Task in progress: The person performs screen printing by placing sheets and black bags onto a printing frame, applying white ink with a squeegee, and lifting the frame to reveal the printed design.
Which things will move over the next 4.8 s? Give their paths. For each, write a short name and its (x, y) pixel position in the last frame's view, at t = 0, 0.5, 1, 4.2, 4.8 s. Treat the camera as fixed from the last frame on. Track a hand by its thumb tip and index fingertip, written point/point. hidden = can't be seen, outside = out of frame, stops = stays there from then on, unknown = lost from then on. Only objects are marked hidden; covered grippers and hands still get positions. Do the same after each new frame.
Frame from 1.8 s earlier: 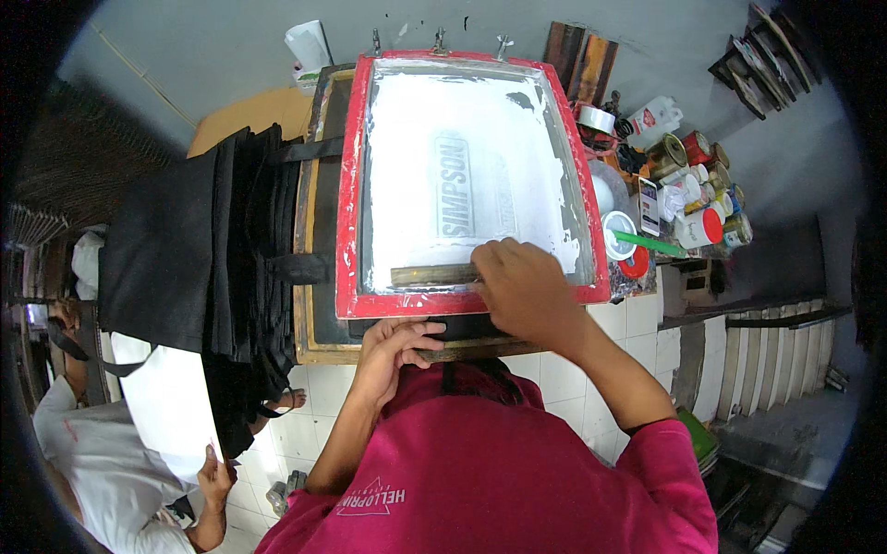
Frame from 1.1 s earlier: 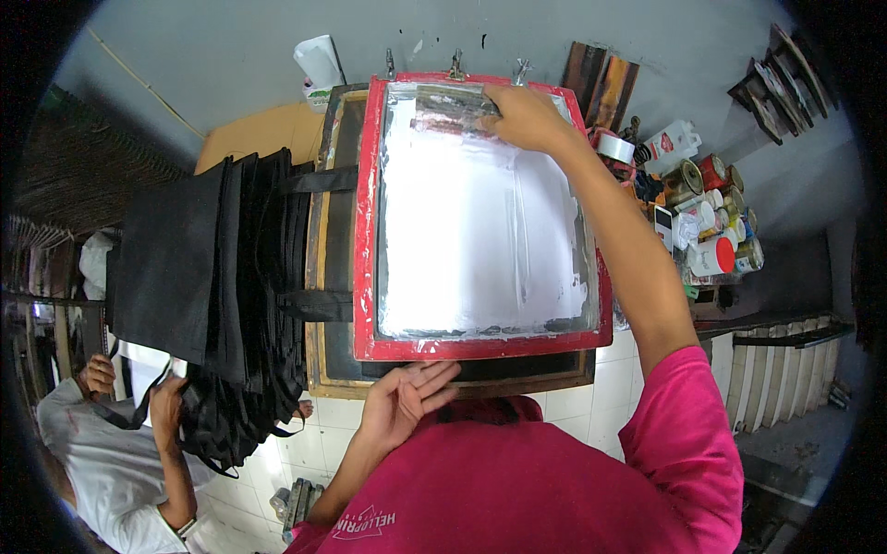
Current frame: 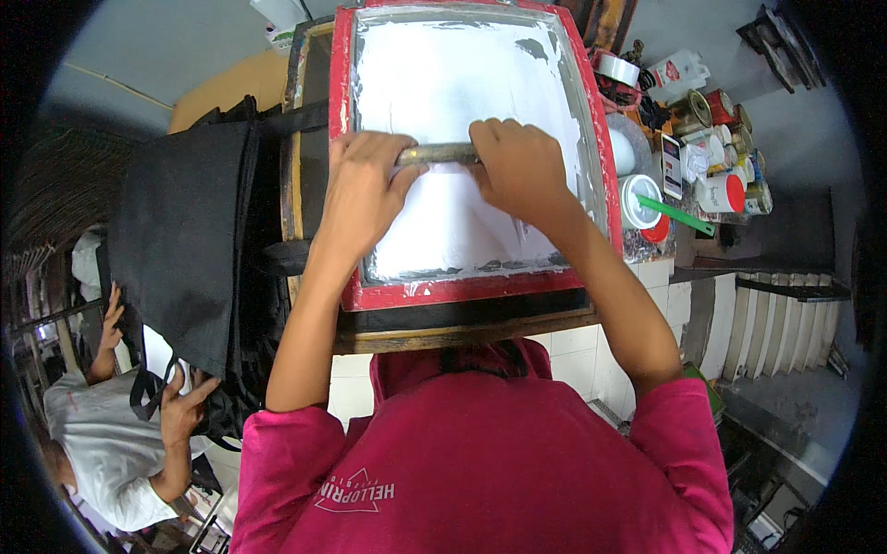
wooden squeegee: (441, 154) (450, 268) (469, 274) hidden hidden
red screen printing frame: (468, 143) (468, 143) (487, 135) hidden hidden
black tote bag with white insert sheet: (177, 242) (177, 242) (177, 242) (439, 187) (450, 242)
left hand: (420, 168)/(409, 144) (423, 295)/(417, 259) (405, 312)/(280, 272) (532, 97)/(498, 51) unknown
right hand: (479, 162)/(485, 147) (492, 270)/(491, 257) (524, 274)/(523, 251) unknown

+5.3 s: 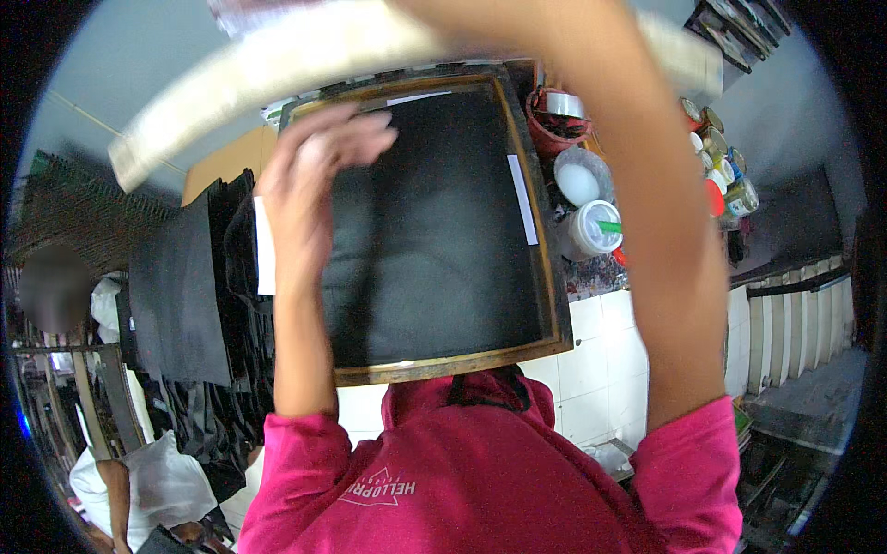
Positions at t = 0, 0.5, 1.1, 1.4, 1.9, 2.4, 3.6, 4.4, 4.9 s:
wooden squeegee: hidden (415, 278) (404, 117) (408, 106) (394, 154) (400, 261) hidden hidden hidden
red screen printing frame: (409, 35) (439, 193) (433, 194) (430, 196) (430, 196) (430, 196) (406, 32) (414, 6) outside
black tote bag with white insert sheet: (423, 233) (423, 233) (423, 233) (423, 233) (423, 233) (423, 233) (416, 231) (291, 284) (89, 225)
left hand: (351, 125)/(380, 107) (393, 343)/(406, 339) (386, 353)/(405, 345) (367, 272)/(378, 257) (369, 169)/(363, 154) (372, 278)/(367, 255) (352, 299)/(290, 285) (217, 343)/(200, 320) (29, 344)/(33, 332)
right hand: outside (441, 289)/(452, 264) (420, 122)/(423, 99) (420, 116)/(430, 94) (423, 163)/(433, 144) (435, 262)/(440, 247) outside unknown

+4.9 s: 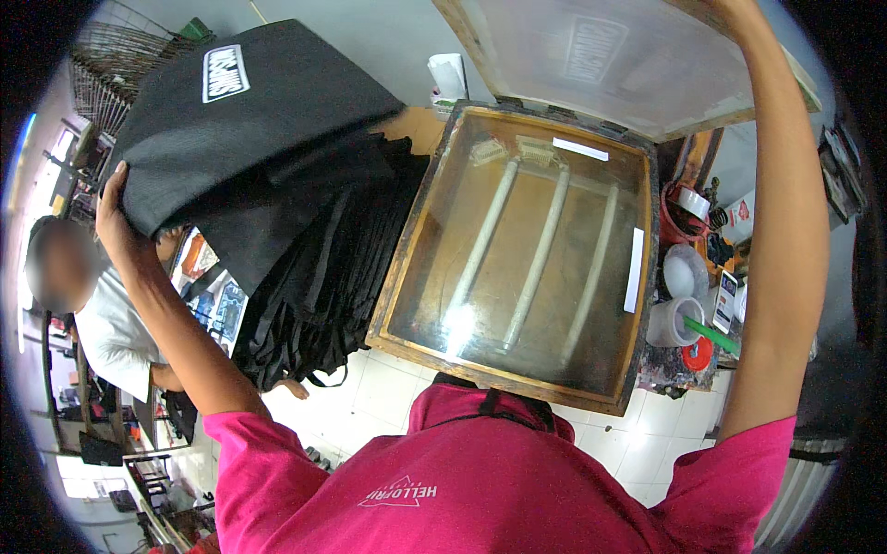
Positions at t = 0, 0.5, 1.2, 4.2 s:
red screen printing frame: (610, 58) (618, 60) (603, 64) (612, 86)
black tote bag with white insert sheet: (243, 111) (281, 213) (220, 222) hidden
black tote bag: hidden hidden (305, 193) (513, 344)
left hand: (120, 172)/(127, 166) (218, 287)/(208, 284) (349, 176)/(344, 167) (633, 156)/(612, 129)

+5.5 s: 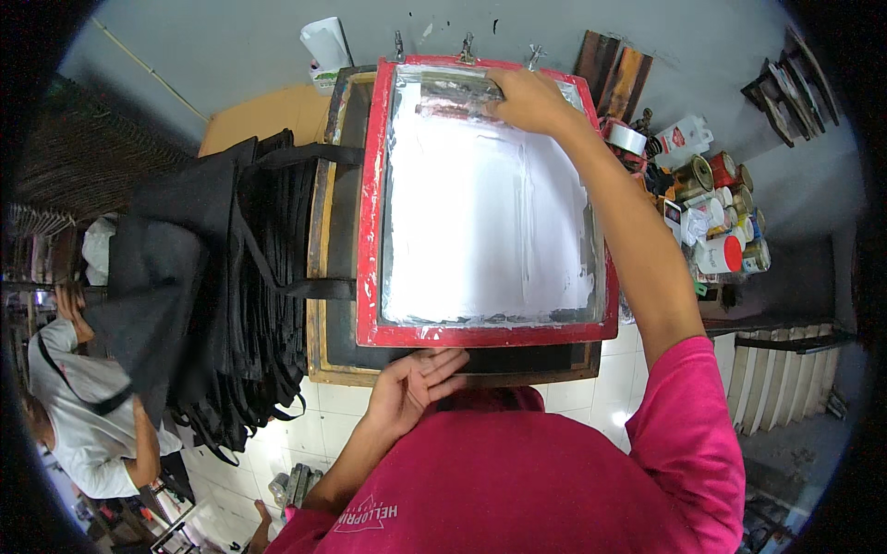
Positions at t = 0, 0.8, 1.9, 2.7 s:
wooden squeegee: (468, 98) (454, 161) (472, 330) hidden
red screen printing frame: (486, 201) (485, 203) (503, 205) (536, 16)
black tote bag: (485, 359) (485, 359) (485, 359) (474, 255)
left hand: (427, 356)/(452, 350) (429, 173)/(424, 153) (412, 352)/(342, 313) (372, 286)/(368, 287)
right hand: (490, 107)/(494, 89) (480, 171)/(494, 156) (513, 341)/(504, 315) unknown

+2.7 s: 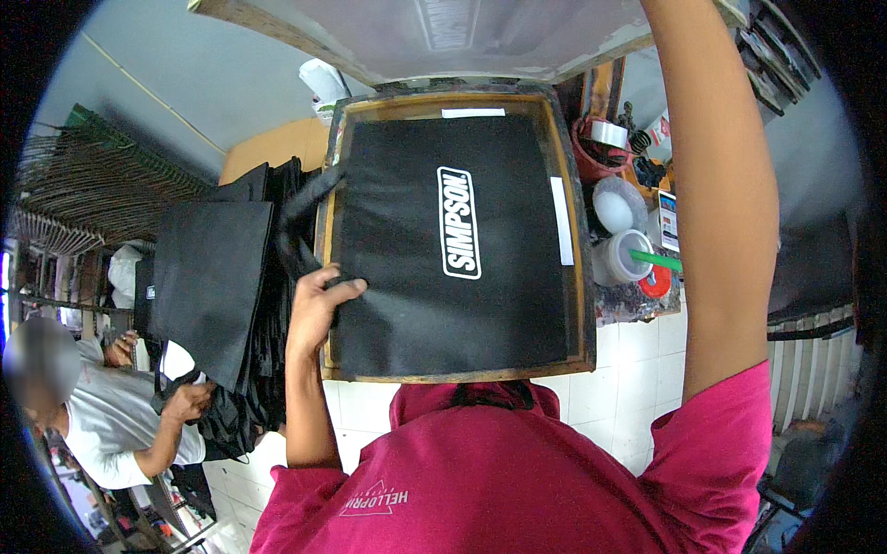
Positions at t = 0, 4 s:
left hand: (363, 283)/(361, 285) (445, 100)/(461, 90)

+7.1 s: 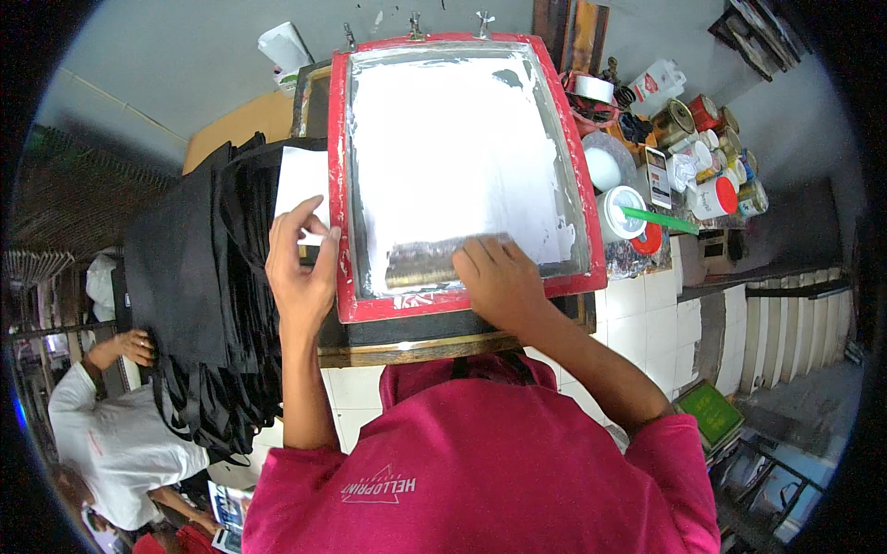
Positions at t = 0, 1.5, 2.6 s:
wooden squeegee: (443, 263) (419, 159) (444, 256)
left hand: (333, 235)/(324, 205) (395, 174)/(388, 158) (383, 313)/(235, 275)
right hand: (473, 272)/(469, 263) (452, 165)/(459, 149) (507, 256)/(496, 230)

